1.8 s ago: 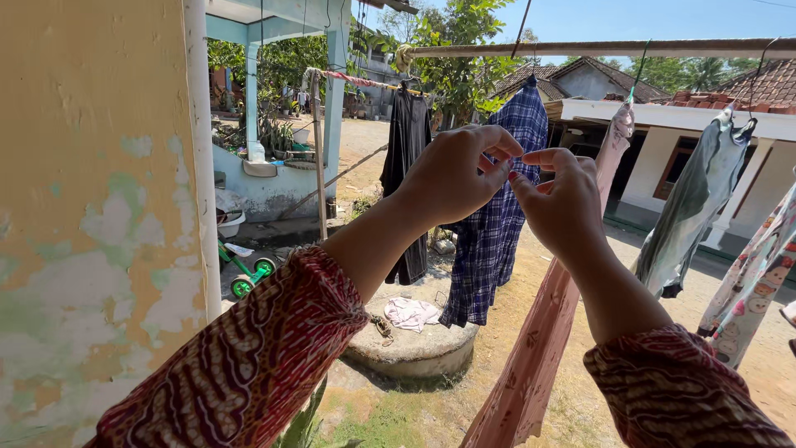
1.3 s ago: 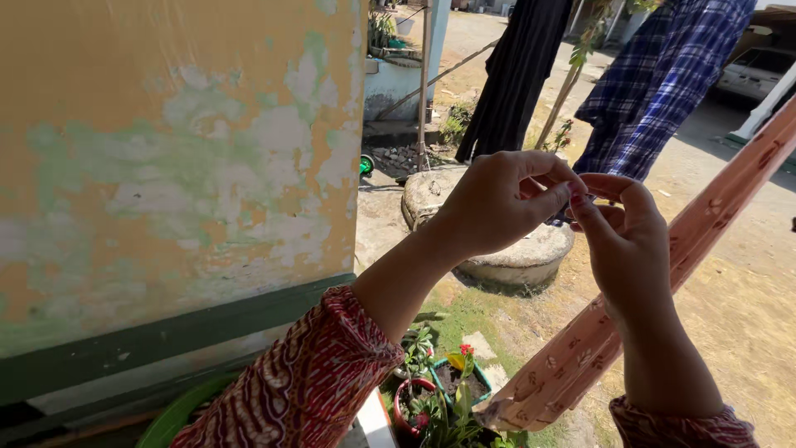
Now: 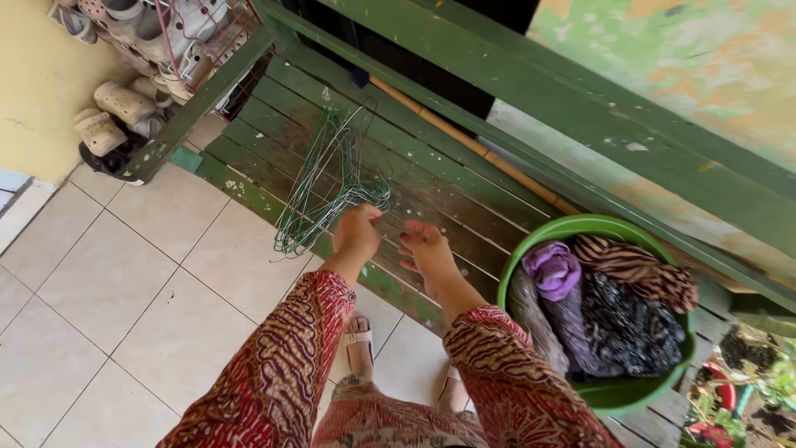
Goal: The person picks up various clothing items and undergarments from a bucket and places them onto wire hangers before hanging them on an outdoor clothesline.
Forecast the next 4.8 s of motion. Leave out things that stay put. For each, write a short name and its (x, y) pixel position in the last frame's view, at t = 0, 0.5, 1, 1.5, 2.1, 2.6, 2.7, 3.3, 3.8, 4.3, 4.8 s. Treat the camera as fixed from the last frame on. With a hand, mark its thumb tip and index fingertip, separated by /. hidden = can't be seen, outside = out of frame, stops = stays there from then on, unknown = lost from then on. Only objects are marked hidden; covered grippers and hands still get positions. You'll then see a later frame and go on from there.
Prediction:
black and white patterned pants: (628, 326) (628, 326) (628, 326) (628, 326) (628, 326) (628, 326) (628, 326) (628, 326) (629, 327) (660, 338) (645, 361)
dark wire hanger: hidden hidden hidden (441, 233) (432, 253) (521, 295) (541, 304) (681, 370) (713, 337) (742, 308) (783, 326)
thin gray wire hanger: hidden hidden hidden (425, 217) (456, 238) stops
left hand: (372, 222)/(377, 214) (332, 188)/(334, 192) (353, 198)/(357, 198) (459, 259)/(456, 258) (387, 209)/(391, 216) (436, 240)/(431, 248) (427, 222)/(421, 229) (584, 313)/(570, 304) (635, 345)/(648, 319) (661, 325)/(627, 278) (684, 351)/(660, 310)
right hand: (401, 239)/(404, 228) (371, 232)/(371, 228) (345, 221)/(367, 214) (439, 289)/(436, 280) (464, 281)/(442, 272) (485, 299)/(465, 295) (492, 300)/(468, 295) (693, 387)/(656, 385) (726, 411)/(703, 394) (708, 397)/(696, 388) (679, 370)/(679, 369)

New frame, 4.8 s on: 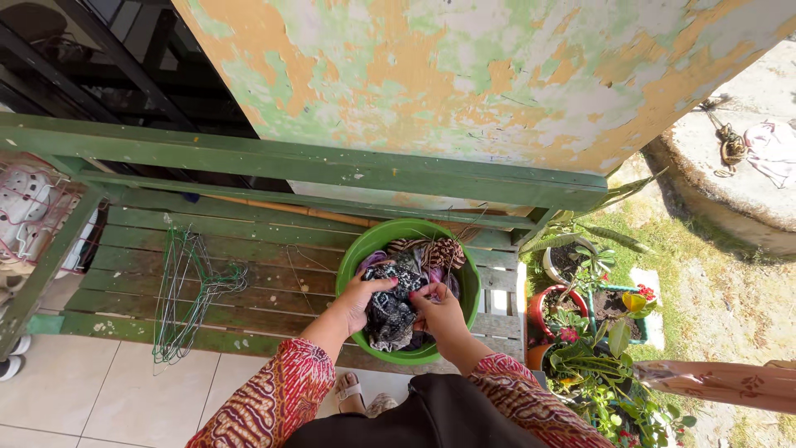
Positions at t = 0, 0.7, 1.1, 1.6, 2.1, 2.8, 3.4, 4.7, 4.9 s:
black and white patterned pants: (394, 299) (385, 286) (392, 272) (385, 300) (338, 437) outside outside outside outside
dark wire hanger: (454, 243) (435, 162) (437, 168) (392, 193) (323, 282) outside hidden hidden hidden
left hand: (394, 281)/(396, 264) (358, 239)/(354, 226) (324, 232)/(353, 233) (348, 262)/(348, 226) outside/(341, 437) outside outside outside outside
right hand: (417, 294)/(423, 294) (447, 267)/(444, 267) (482, 248)/(466, 222) (438, 276)/(437, 222) (353, 423)/(367, 420) outside outside (221, 447)/(206, 414) outside/(289, 432)

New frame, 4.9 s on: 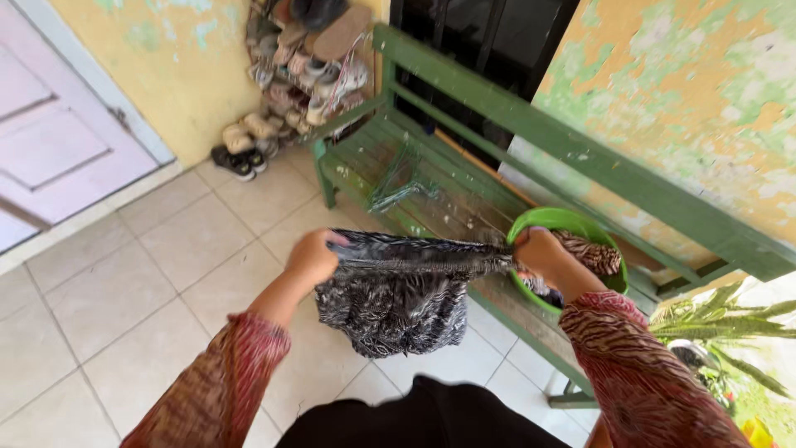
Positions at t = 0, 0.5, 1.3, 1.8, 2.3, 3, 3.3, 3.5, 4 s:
black and white patterned pants: (400, 289) (376, 297) (373, 308) (376, 291) (386, 287) (534, 337) (666, 416) outside outside
dark wire hanger: hidden hidden (358, 265) (329, 254) (415, 246) (603, 301) (751, 390) outside outside
left hand: (329, 257)/(345, 244) (328, 252)/(351, 214) (380, 246)/(369, 270) (343, 239)/(330, 250) (351, 236)/(343, 208) (534, 240)/(522, 235) (688, 304)/(666, 293) outside outside
right hand: (513, 253)/(512, 241) (598, 307)/(558, 303) (384, 334)/(379, 319) (461, 309)/(455, 291) (481, 254)/(482, 251) (671, 397)/(659, 378) outside outside outside

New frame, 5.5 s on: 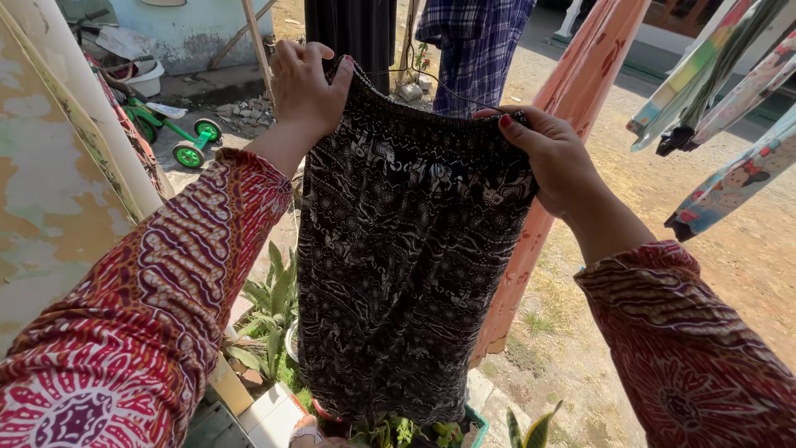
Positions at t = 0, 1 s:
black and white patterned pants: (404, 249) outside
dark wire hanger: (414, 87) outside
left hand: (348, 59)/(330, 49) outside
right hand: (506, 117)/(482, 116) outside

